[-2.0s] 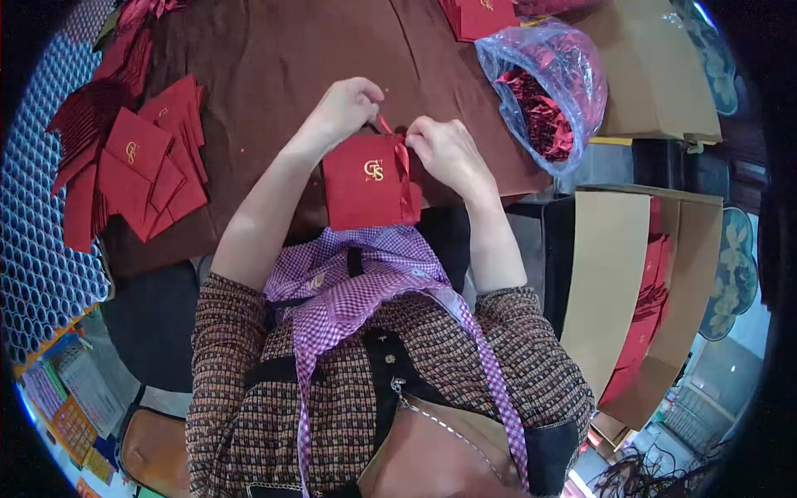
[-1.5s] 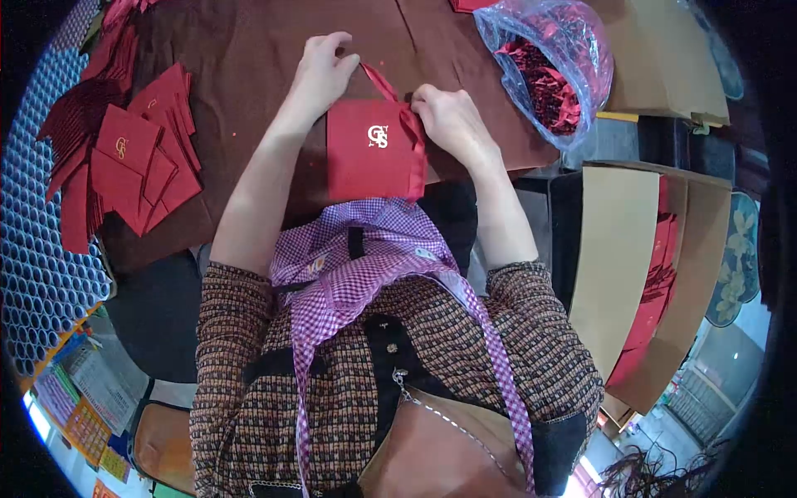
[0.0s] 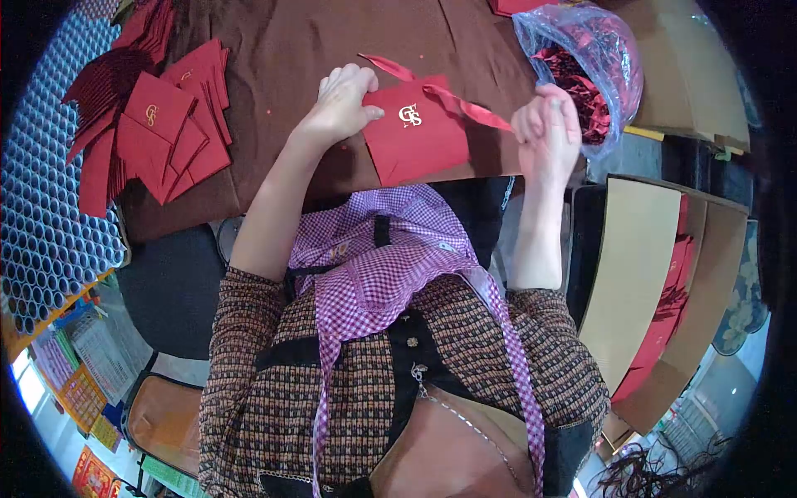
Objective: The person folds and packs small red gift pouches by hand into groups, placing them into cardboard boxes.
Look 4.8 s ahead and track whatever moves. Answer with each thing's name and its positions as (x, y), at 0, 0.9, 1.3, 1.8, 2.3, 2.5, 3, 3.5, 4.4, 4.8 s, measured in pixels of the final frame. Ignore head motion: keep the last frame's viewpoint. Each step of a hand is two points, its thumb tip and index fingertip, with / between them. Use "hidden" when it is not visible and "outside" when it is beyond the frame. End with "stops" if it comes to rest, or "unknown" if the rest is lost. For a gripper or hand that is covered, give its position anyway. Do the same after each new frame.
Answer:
red paper gift pouch with gold logo: (415, 129) (420, 147) (417, 142) (415, 144) (415, 133) (416, 133) (430, 128) (430, 131) (429, 134) (420, 149)
red satin ribbon: (456, 103) (465, 84) (407, 81) (448, 92) (445, 91) (444, 90) (446, 92) (442, 94) (440, 96) (416, 91)
left hand: (377, 112)/(369, 90) (390, 122)/(385, 102) (388, 119)/(388, 106) (385, 131)/(392, 114) (383, 130)/(386, 112) (383, 129)/(385, 112) (383, 120)/(385, 110) (380, 124)/(378, 116) (381, 125)/(381, 117) (389, 124)/(390, 109)
right hand: (553, 99)/(540, 88) (413, 100)/(411, 92) (428, 103)/(423, 78) (411, 126)/(410, 116) (402, 127)/(411, 125) (401, 128)/(410, 127) (402, 126)/(409, 123) (399, 128)/(406, 127) (398, 129)/(406, 129) (427, 108)/(426, 103)

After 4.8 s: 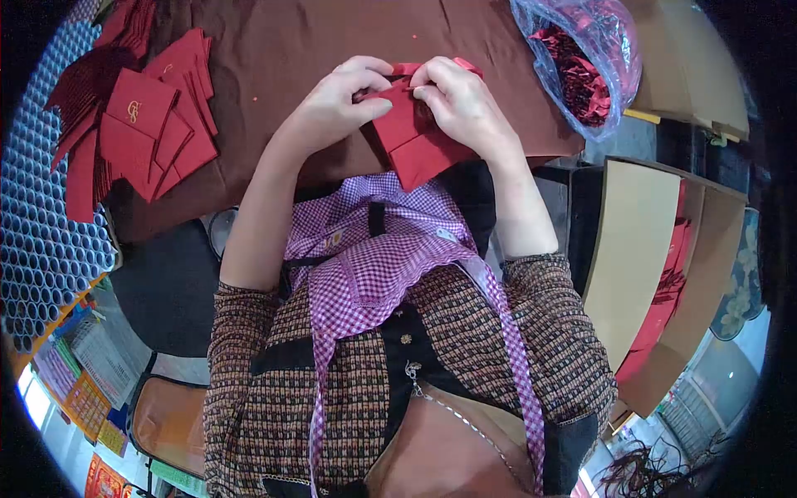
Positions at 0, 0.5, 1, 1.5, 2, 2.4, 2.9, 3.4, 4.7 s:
red paper gift pouch with gold logo: (416, 132) (422, 131) (415, 124) (427, 112) (422, 113) (419, 117) (433, 135) (439, 131) (450, 139)
red satin ribbon: (411, 71) (423, 68) (467, 73) (466, 80) (468, 79) (442, 60) (441, 141) (453, 144) (459, 149)
left hand: (383, 106)/(384, 91) (393, 108)/(396, 97) (394, 105)/(400, 92) (397, 113)/(401, 102) (392, 102)/(399, 92) (394, 110)/(400, 97) (409, 116)/(417, 105) (414, 114)/(422, 102) (416, 115)/(419, 108)
right hand: (422, 89)/(422, 83) (432, 86)/(434, 79) (421, 106)/(432, 105) (414, 109)/(425, 108) (423, 111)/(425, 97) (434, 106)/(438, 90) (434, 101)/(431, 91) (445, 101)/(441, 96) (438, 107)/(438, 105)

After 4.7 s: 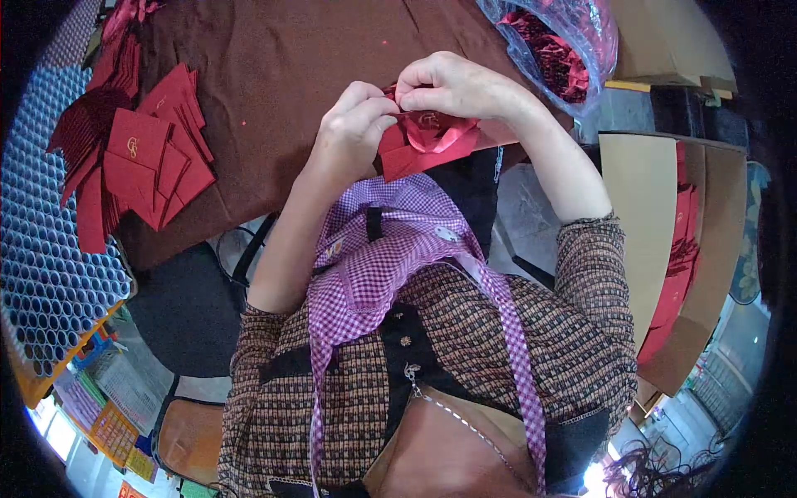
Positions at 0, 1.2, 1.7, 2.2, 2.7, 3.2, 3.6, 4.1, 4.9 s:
red paper gift pouch with gold logo: (426, 134) (447, 160) (414, 151) (411, 149) (422, 137) (400, 128) (349, 62) (364, 101) (363, 114)
red satin ribbon: (436, 143) (426, 120) (406, 117) (408, 121) (405, 95) (397, 96) (316, 41) (329, 51) (340, 61)
left hand: (389, 116)/(391, 110) (410, 150)/(415, 141) (374, 123)/(374, 112) (380, 121)/(378, 109) (370, 111)/(374, 106) (365, 107)/(361, 94) (340, 78)/(322, 62) (316, 65)/(321, 51) (320, 86)/(318, 83)
right hand: (408, 106)/(409, 104) (406, 25)/(402, 38) (444, 111)/(437, 99) (431, 94)/(440, 87) (459, 56)/(453, 56) (465, 65)/(465, 48) (359, 160)/(368, 98) (418, 109)/(403, 79) (523, 29)/(517, 19)

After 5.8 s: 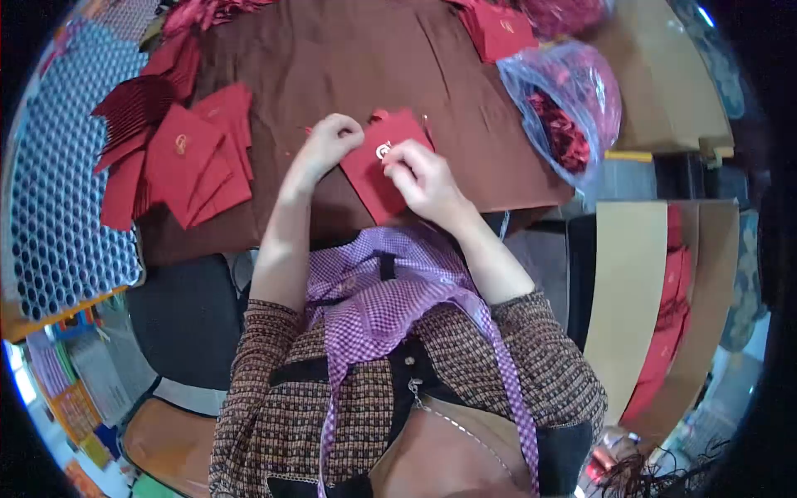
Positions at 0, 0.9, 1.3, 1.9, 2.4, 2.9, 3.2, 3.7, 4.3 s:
red paper gift pouch with gold logo: (384, 167) (389, 177) (392, 185) (391, 186) (389, 187) (392, 194) (392, 189) (394, 192) (394, 196)
red satin ribbon: (379, 116) (386, 127) (389, 133) (389, 133) (388, 132) (389, 138) (386, 134) (387, 137) hidden
red satin ribbon: (394, 152) (422, 137) (431, 135) (431, 135) (433, 134) (431, 127) (432, 127) (434, 130) (409, 176)
left hand: (361, 138)/(358, 132) (381, 145)/(379, 137) (387, 156)/(391, 143) (388, 158)/(393, 146) (389, 158)/(392, 146) (388, 160)/(392, 151) (387, 158)/(389, 148) (386, 159)/(389, 156) (393, 155)/(400, 156)
right hand: (392, 169)/(391, 162) (410, 161)/(413, 156) (410, 155)/(417, 154) (407, 154)/(415, 156) (404, 153)/(412, 155) (400, 155)/(408, 155) (405, 157)/(410, 147) (406, 155)/(409, 144) (409, 161)/(414, 149)

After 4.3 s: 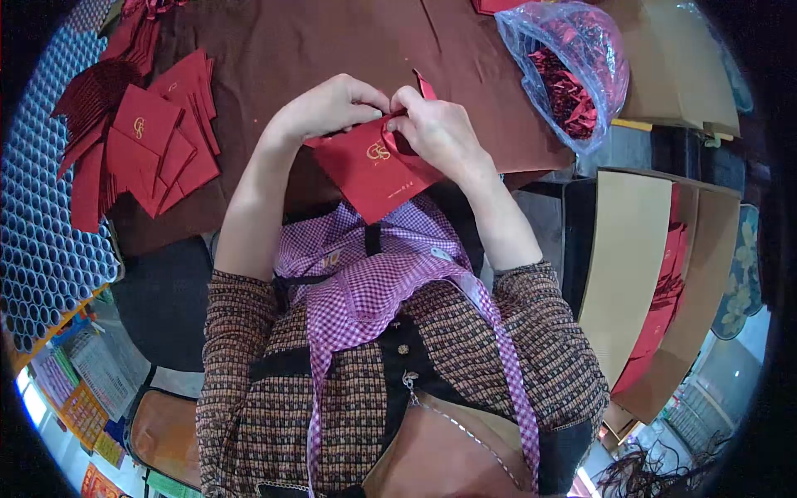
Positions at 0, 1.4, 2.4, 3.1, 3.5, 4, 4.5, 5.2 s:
red paper gift pouch with gold logo: (377, 162) (389, 161) (389, 164) (396, 153) (402, 156) (399, 130) (400, 124) (389, 130)
red satin ribbon: hidden (383, 100) hidden (384, 100) (383, 99) (371, 78) (364, 75) (353, 82)
red satin ribbon: (394, 139) (425, 159) (425, 185) (417, 138) (425, 141) (409, 118) (411, 119) (443, 109)
left hand: (375, 116)/(383, 116) (340, 150)/(335, 123) (351, 147)/(355, 123) (358, 139)/(366, 112) (364, 149)/(363, 132) (352, 124)/(356, 119) (351, 112)/(354, 109) (338, 118)/(343, 116)
right hand: (393, 122)/(399, 109) (435, 84)/(449, 82) (401, 97)/(410, 95) (406, 75)/(409, 70) (420, 63)/(425, 64) (450, 123)/(460, 115) (431, 194)/(419, 184) (533, 144)/(510, 124)

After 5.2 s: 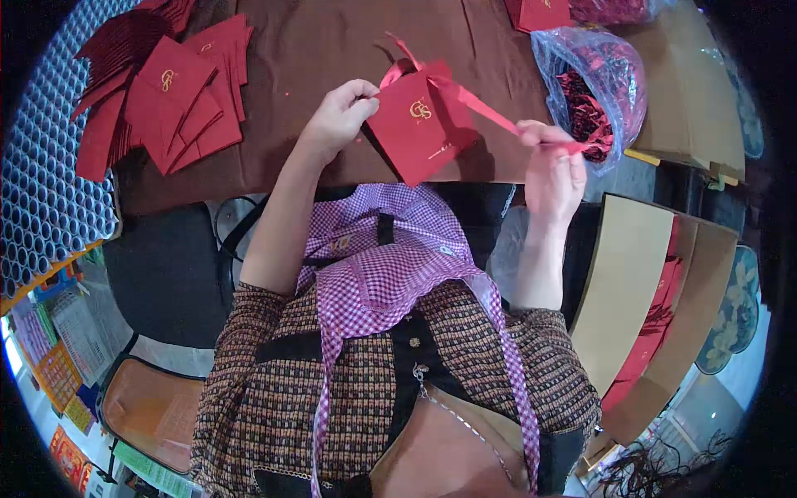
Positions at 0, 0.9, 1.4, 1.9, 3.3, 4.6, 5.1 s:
red paper gift pouch with gold logo: (421, 123) (418, 128) (417, 129) (420, 129) (423, 130) (425, 131) (442, 122)
red satin ribbon: (483, 110) (440, 97) stops
left hand: (373, 104)/(378, 103) (387, 119)/(389, 104) (385, 120)/(388, 109) (387, 121)/(388, 105) (385, 122)/(390, 112) (385, 121)/(389, 111) (391, 114)/(398, 107)
right hand: (561, 154)/(542, 133) (405, 129)/(410, 131) (404, 124)/(406, 127) (404, 122)/(403, 126) (405, 121)/(407, 126) (403, 120)/(409, 115) (410, 131)/(413, 125)

